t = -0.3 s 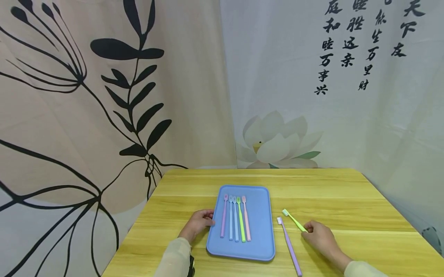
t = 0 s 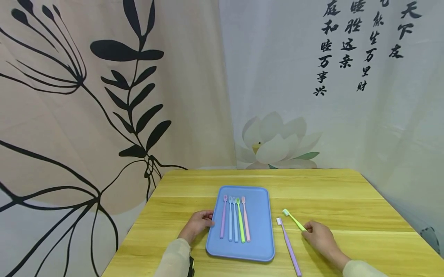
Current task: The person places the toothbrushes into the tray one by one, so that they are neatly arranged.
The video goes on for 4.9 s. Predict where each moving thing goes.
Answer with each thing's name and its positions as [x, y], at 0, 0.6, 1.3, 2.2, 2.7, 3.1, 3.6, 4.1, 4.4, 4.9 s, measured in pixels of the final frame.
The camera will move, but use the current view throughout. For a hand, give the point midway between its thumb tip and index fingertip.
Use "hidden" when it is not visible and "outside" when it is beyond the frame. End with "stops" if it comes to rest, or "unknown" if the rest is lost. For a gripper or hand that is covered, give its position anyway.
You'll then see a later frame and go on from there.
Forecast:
lime green toothbrush: [302, 229] [296, 217] [279, 210] [258, 212] [256, 213] [256, 214] [252, 215] [251, 216] stops
right hand: [299, 231] [291, 217] [274, 210] [254, 212] [250, 214] [250, 214] [248, 215] [247, 216] stops

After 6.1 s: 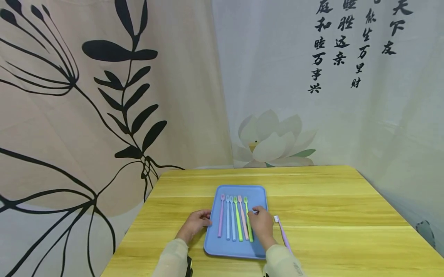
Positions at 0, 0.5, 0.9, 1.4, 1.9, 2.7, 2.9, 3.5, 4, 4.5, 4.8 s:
purple toothbrush: [287, 244] [287, 244] [287, 244] [287, 244] [287, 244] [286, 244] [286, 243] [286, 234] [274, 218] [263, 211] [260, 210]
right hand: [248, 211] [254, 205] [266, 205] [278, 210] [280, 224] [278, 239] [279, 238] [279, 227] [269, 212] [259, 206] [256, 204]

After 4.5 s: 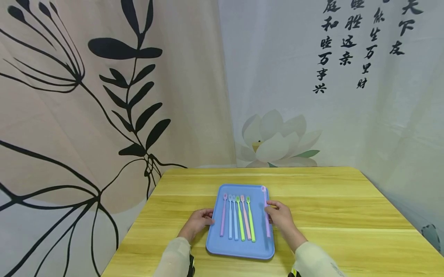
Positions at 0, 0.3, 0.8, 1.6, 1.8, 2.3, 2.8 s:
purple toothbrush: [266, 212] [263, 211] [259, 212] [257, 215] [257, 216] [256, 218] [258, 220]
right hand: [262, 206] [259, 204] [256, 206] [254, 209] [253, 210] [253, 213] [254, 216]

